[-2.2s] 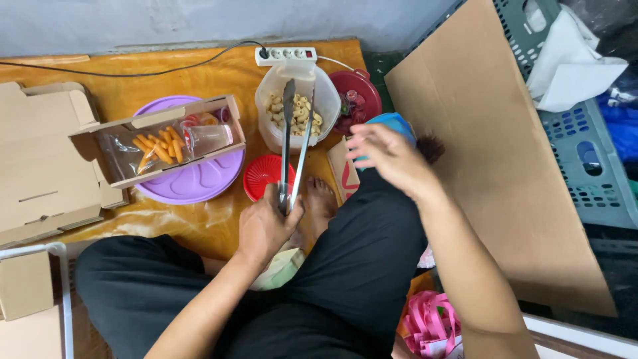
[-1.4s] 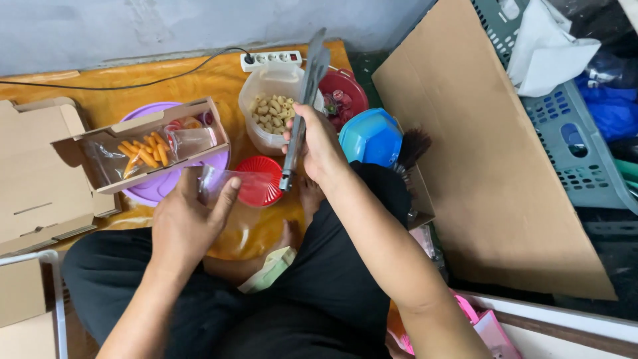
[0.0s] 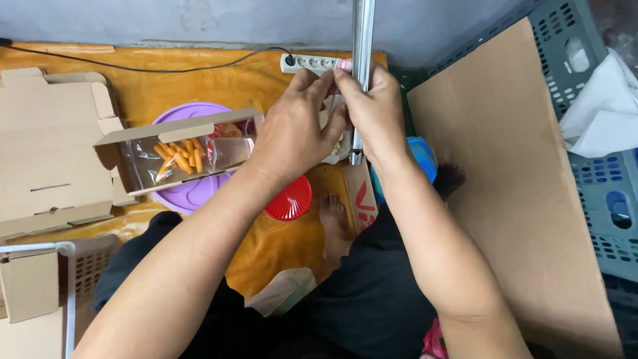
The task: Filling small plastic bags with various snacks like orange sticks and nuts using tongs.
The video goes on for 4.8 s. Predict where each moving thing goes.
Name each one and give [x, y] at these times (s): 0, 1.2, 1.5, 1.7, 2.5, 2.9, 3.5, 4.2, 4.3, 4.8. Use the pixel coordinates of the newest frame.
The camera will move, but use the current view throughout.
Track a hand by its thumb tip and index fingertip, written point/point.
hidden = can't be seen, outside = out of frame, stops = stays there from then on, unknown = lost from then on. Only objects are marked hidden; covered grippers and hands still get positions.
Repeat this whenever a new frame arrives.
metal tongs: [362, 62] [335, 43] [335, 46] [349, 42] [327, 57] [244, 78] [256, 87] [251, 86] [250, 93] [356, 97]
small clear zip bag: [337, 85] [305, 112] [312, 103] [316, 97] [174, 18] [147, 10] [179, 7] [181, 28] [164, 24] [176, 34]
left hand: [343, 113]/[334, 73] [305, 75]/[289, 65] [299, 86]/[298, 72] [298, 94]/[299, 77] outside outside [169, 4]/outside [164, 28]/[157, 29] [134, 25]/[129, 19] [116, 22]/[119, 41]
right hand: [339, 69]/[340, 68] [314, 100]/[322, 85] [313, 100]/[319, 85] [330, 87]/[336, 75] [342, 75]/[330, 92] [288, 136]/[282, 98] [291, 131]/[283, 94] [287, 132]/[280, 101] [293, 141]/[281, 106] [358, 111]/[376, 112]

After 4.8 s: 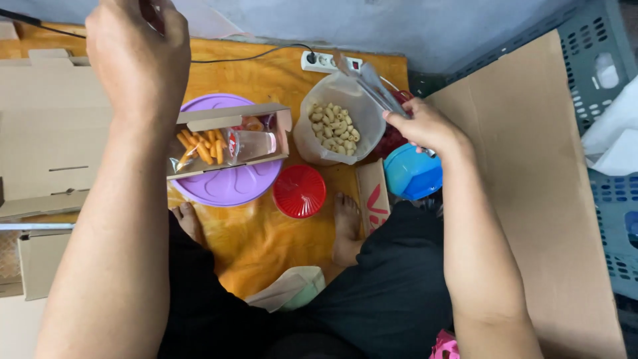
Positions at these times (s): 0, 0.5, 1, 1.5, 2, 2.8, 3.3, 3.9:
metal tongs: [382, 98] [379, 124] [362, 126] [369, 119] [403, 84] [403, 106] [430, 93] [363, 116]
small clear zip bag: [211, 22] [289, 64] [334, 91] [319, 81] [297, 63] [317, 84] [305, 54] [321, 74]
pale cashew-shaped snack piece: hidden hidden hidden hidden [331, 38] [317, 69] [313, 51] hidden
left hand: [155, 7]/[156, 26] [258, 49]/[262, 53] [314, 74]/[311, 75] [295, 62]/[292, 66] [268, 46]/[266, 49] [301, 59]/[301, 64] [280, 29]/[279, 31] [300, 46]/[297, 52]
right hand: [384, 112]/[400, 114] [399, 135]/[395, 119] [384, 131]/[374, 121] [394, 125]/[389, 123] [440, 121]/[435, 92] [444, 144]/[435, 113] [457, 131]/[462, 97] [384, 123]/[378, 114]

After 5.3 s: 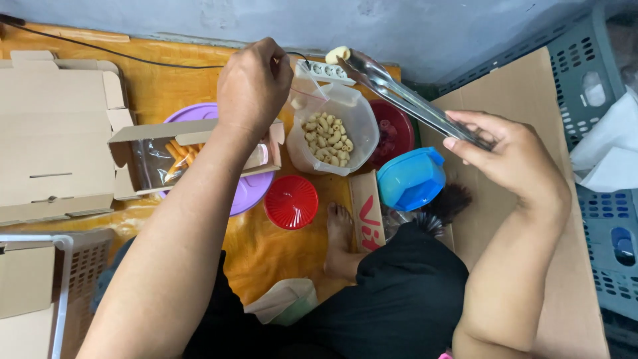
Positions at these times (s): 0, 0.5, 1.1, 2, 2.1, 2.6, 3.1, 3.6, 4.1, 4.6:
metal tongs: [411, 103] [395, 119] [377, 128] [334, 127] [337, 126] [395, 122] [453, 143] [418, 148] [409, 150] [426, 145]
small clear zip bag: [305, 90] [313, 96] [324, 101] [298, 98] [297, 97] [316, 108] [327, 116] [333, 119] [333, 122] [334, 113]
pale cashew-shaped snack piece: [337, 55] [315, 77] hidden hidden hidden hidden hidden hidden hidden hidden
pale cashew-shaped snack piece: hidden hidden hidden hidden hidden [341, 105] [364, 90] [346, 109] [341, 111] hidden
left hand: [281, 62]/[277, 68] [295, 69]/[294, 74] [305, 65]/[303, 68] [276, 70]/[277, 73] [277, 69]/[275, 72] [298, 76]/[298, 78] [312, 88]/[308, 95] [320, 95]/[317, 98] [321, 98]/[316, 102] [318, 82]/[316, 89]
right hand: [450, 143]/[447, 115] [437, 156]/[434, 125] [396, 146]/[397, 126] [359, 127]/[349, 119] [360, 125]/[352, 120] [421, 142]/[419, 124] [493, 183]/[492, 151] [460, 188]/[457, 153] [449, 189]/[449, 158] [463, 183]/[468, 145]

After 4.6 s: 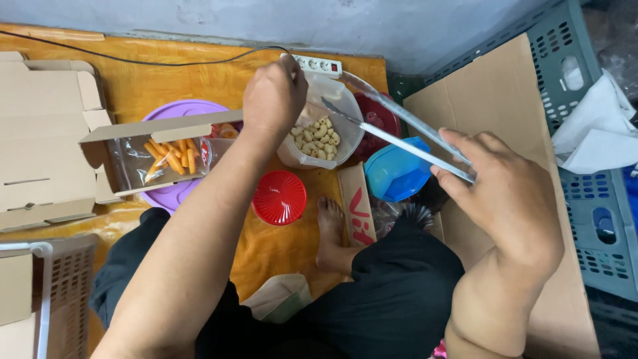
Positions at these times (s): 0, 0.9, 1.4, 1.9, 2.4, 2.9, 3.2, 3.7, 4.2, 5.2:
metal tongs: [404, 132] [343, 122] [330, 119] [342, 119] [390, 96] [389, 115] [386, 121] [403, 105] [349, 128] [363, 109]
small clear zip bag: [313, 105] [302, 101] [296, 100] [298, 102] [301, 103] [305, 105] [307, 105] [305, 90] [311, 101] [297, 103]
pale cashew-shaped snack piece: hidden hidden hidden hidden [330, 62] [311, 80] [313, 92] hidden hidden hidden
left hand: [295, 74]/[293, 81] [284, 72]/[286, 76] [278, 76]/[280, 77] [278, 77]/[281, 78] [283, 73]/[283, 78] [291, 74]/[294, 79] [294, 75]/[298, 79] [285, 60]/[286, 62] [291, 71]/[294, 75] [279, 72]/[281, 76]
right hand: [441, 169]/[445, 131] [364, 128]/[359, 125] [350, 124]/[346, 121] [359, 128]/[356, 124] [424, 133]/[422, 109] [426, 152]/[420, 124] [424, 156]/[420, 127] [424, 139]/[430, 110] [361, 140]/[369, 137] [388, 131]/[389, 121]

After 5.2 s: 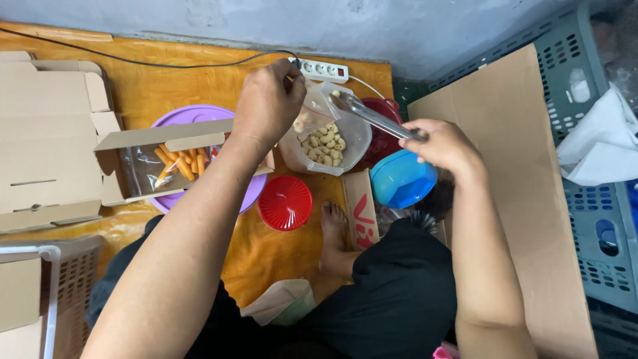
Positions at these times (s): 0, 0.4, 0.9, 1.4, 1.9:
metal tongs: [377, 119] [400, 132] [399, 131] [381, 133] [354, 136]
small clear zip bag: [313, 113] [312, 112] [318, 112] [327, 110] [330, 110]
left hand: [297, 81]/[298, 86] [294, 81]/[295, 85] [301, 84]/[300, 87] [312, 84]/[307, 88] [313, 85]/[309, 91]
right hand: [401, 142]/[402, 130] [444, 175]/[436, 142] [440, 173]/[436, 141] [401, 155]/[405, 137] [375, 145]/[370, 138]

